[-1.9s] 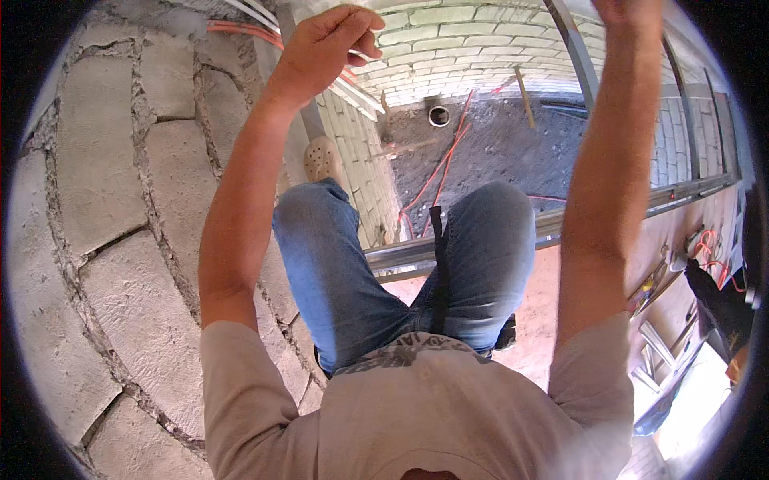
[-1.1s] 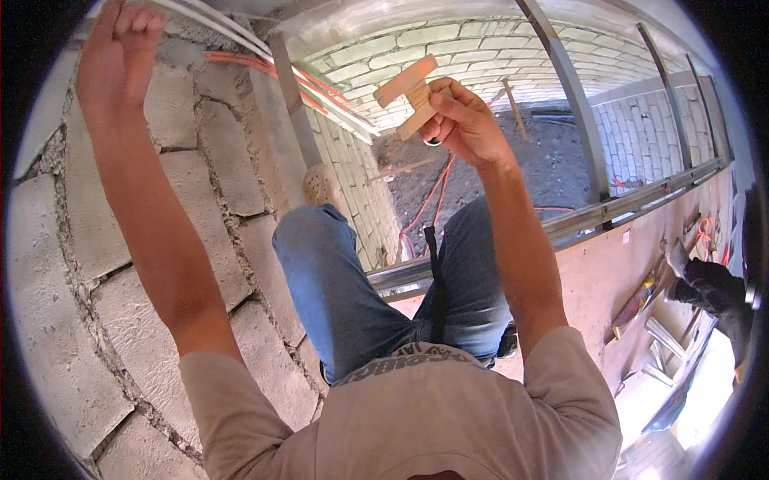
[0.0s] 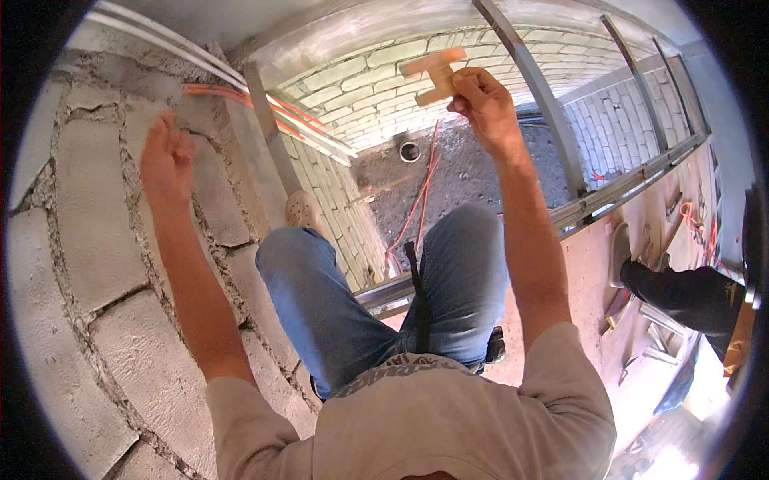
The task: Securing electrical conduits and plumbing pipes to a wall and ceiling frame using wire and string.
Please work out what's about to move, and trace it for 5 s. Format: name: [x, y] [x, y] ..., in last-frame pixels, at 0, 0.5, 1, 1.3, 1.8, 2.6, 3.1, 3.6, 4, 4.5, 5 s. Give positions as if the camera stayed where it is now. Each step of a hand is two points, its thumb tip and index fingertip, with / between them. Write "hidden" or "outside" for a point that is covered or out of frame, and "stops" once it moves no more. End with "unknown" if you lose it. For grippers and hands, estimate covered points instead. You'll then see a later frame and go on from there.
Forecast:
H-shaped wooden string spool: [439, 76] [420, 79] [428, 102] [463, 119] [428, 160] [455, 110] [428, 151] [414, 235] [418, 149] [460, 120] [473, 149]
left hand: [159, 121]/[174, 112] [262, 170]/[268, 162] [415, 155]/[420, 103] [398, 127]/[410, 129] [410, 154]/[419, 144] [393, 191]/[388, 196] [409, 168]/[399, 169] [365, 135]/[340, 133] [366, 175]/[341, 174] [357, 159]/[323, 165] [286, 145]/[269, 159]
right hand: [457, 79]/[452, 79] [455, 66]/[441, 63] [487, 90]/[451, 93] [513, 101]/[477, 103] [435, 138]/[433, 140] [475, 107]/[461, 117] [441, 127]/[440, 137] [404, 213]/[414, 216] [457, 129]/[444, 141] [474, 112]/[468, 118] [473, 129]/[482, 134]

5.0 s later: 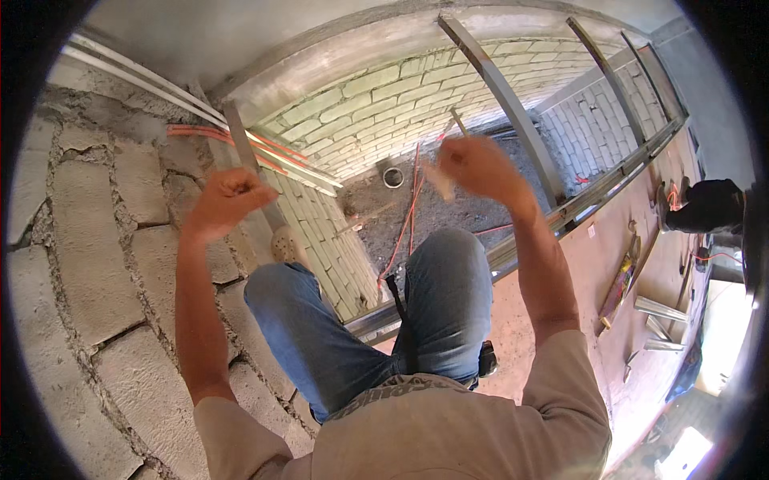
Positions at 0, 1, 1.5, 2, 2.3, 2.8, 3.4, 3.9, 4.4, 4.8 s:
H-shaped wooden string spool: [442, 176] [440, 110] [466, 114] [488, 87] [410, 240] [421, 116] [390, 145] [436, 198] [450, 129] [413, 224]
left hand: [266, 188]/[253, 201] [373, 149]/[376, 152] [339, 170]/[340, 163] [295, 165]/[297, 161] [240, 128]/[246, 129] [274, 175]/[275, 155] [334, 153]/[343, 161] [383, 165]/[387, 158] [378, 147]/[378, 143] [296, 127]/[301, 131]
right hand: [441, 157]/[450, 161] [485, 104]/[459, 111] [497, 108]/[482, 114] [510, 94]/[493, 96] [402, 226]/[405, 221] [440, 134]/[432, 132] [414, 164]/[405, 153] [437, 169]/[430, 162] [464, 135]/[459, 134] [422, 225]/[429, 223]

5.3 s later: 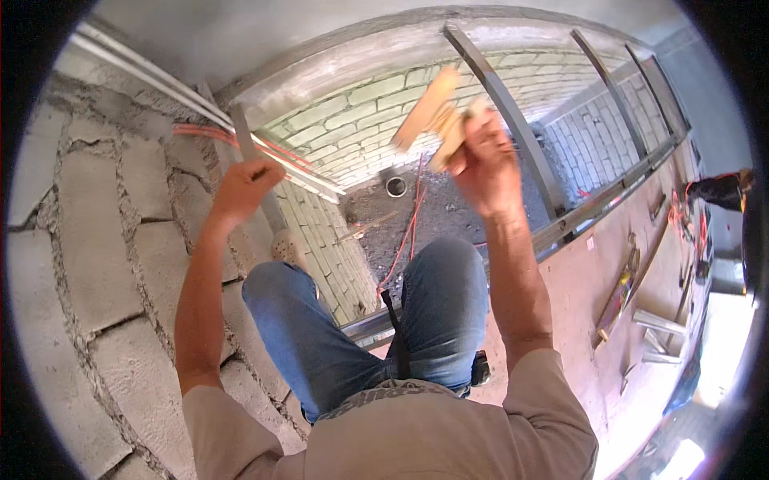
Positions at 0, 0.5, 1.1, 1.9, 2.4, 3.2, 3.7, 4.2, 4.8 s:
H-shaped wooden string spool: [439, 118] [419, 129] [417, 134] [445, 109] [385, 251] [403, 191] [436, 145] [418, 208] [421, 200]
left hand: [280, 173]/[279, 175] [386, 174]/[395, 160] [391, 193]/[393, 192] [349, 189]/[351, 191] [267, 124]/[281, 129] [369, 198]/[373, 138] [391, 200]/[389, 198] [339, 137]/[345, 128] [294, 143]/[300, 138]
right hand: [474, 119]/[464, 122] [441, 134]/[433, 133] [432, 142]/[430, 139] [456, 129]/[444, 125] [392, 237]/[386, 232] [433, 174]/[429, 178] [455, 141]/[454, 143] [426, 184]/[419, 186] [423, 186]/[429, 186]

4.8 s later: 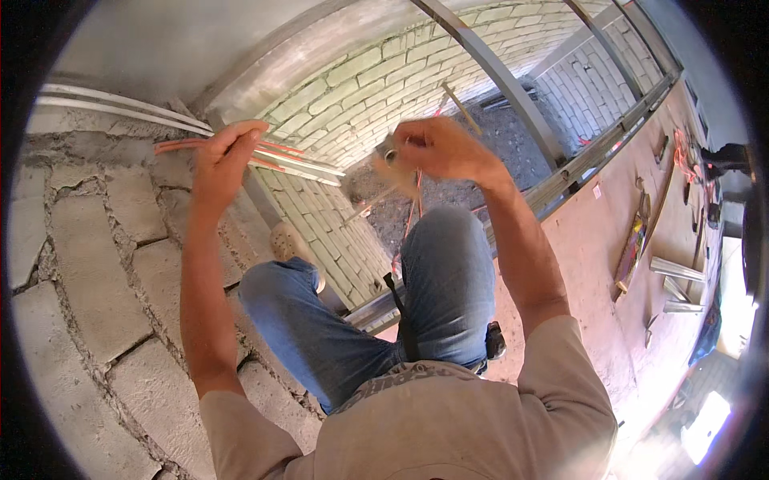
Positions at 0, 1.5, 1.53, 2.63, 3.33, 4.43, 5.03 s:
H-shaped wooden string spool: [400, 168] [387, 100] [389, 96] [457, 156] hidden hidden hidden
thin clear nylon string: hidden hidden hidden hidden [206, 179] [187, 200] [180, 204]
left hand: [256, 138]/[263, 132] [348, 168]/[349, 162] [347, 168]/[349, 163] [225, 224]/[215, 222] [212, 163]/[220, 157] [169, 204]/[168, 205] [171, 205]/[170, 207]
right hand: [399, 154]/[407, 153] [410, 90]/[404, 94] [411, 90]/[403, 94] [455, 145]/[457, 139] [121, 201]/[122, 195] [192, 202]/[195, 202] [182, 206]/[182, 204]

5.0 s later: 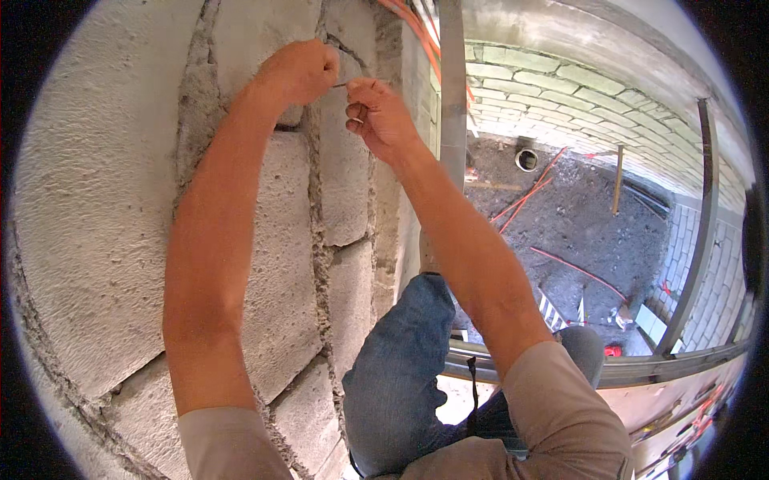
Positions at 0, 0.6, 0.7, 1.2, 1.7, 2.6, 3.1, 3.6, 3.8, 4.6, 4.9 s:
thin clear nylon string: [345, 83] [344, 79] [343, 80] [365, 88] [373, 70] [408, 39] [424, 40] [410, 50] [406, 56] [386, 59] [383, 59]
left hand: [328, 74]/[322, 74] [339, 78]/[329, 77] [338, 81]/[329, 79] [344, 68]/[335, 71] [356, 58]/[351, 59] [386, 32]/[384, 31] [411, 45]/[415, 44] [401, 56]/[400, 60] [398, 59]/[393, 72] [381, 56]/[371, 75] [374, 64]/[361, 79]
right hand: [350, 91]/[350, 86] [345, 82]/[346, 85] [345, 84]/[346, 86] [378, 96]/[378, 102] [383, 73]/[378, 77] [428, 54]/[421, 57] [437, 43]/[432, 44] [419, 59]/[418, 59] [416, 67]/[415, 60] [400, 68]/[393, 57] [395, 65]/[394, 59]

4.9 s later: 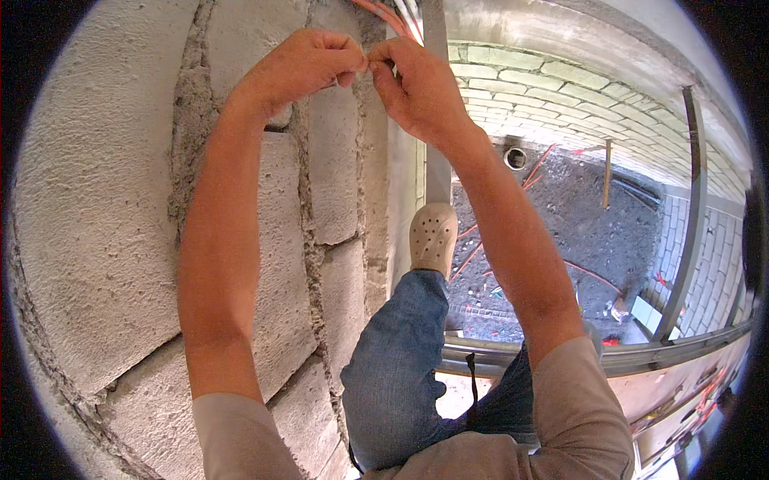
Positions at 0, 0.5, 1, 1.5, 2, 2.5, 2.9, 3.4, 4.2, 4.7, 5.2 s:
thin clear nylon string: [367, 61] [355, 53] [339, 79] [334, 81] [335, 83] [328, 87] [329, 96] [332, 110] [328, 65] [327, 67] [337, 63]
left hand: [358, 66]/[346, 81] [334, 42]/[323, 43] [324, 65]/[315, 64] [320, 77]/[314, 73] [325, 77]/[317, 75] [319, 81]/[313, 78] [315, 80]/[311, 78] [313, 79]/[309, 78] [303, 75]/[297, 75] [311, 73]/[306, 72] [297, 64]/[295, 60]
right hand: [377, 67]/[377, 61] [368, 63]/[367, 69] [338, 84]/[339, 85] [338, 83]/[339, 85] [338, 89]/[339, 88] [325, 94]/[324, 94] [329, 107]/[328, 107] [345, 140]/[343, 139] [333, 69]/[335, 69] [327, 68]/[333, 69] [345, 66]/[347, 66]

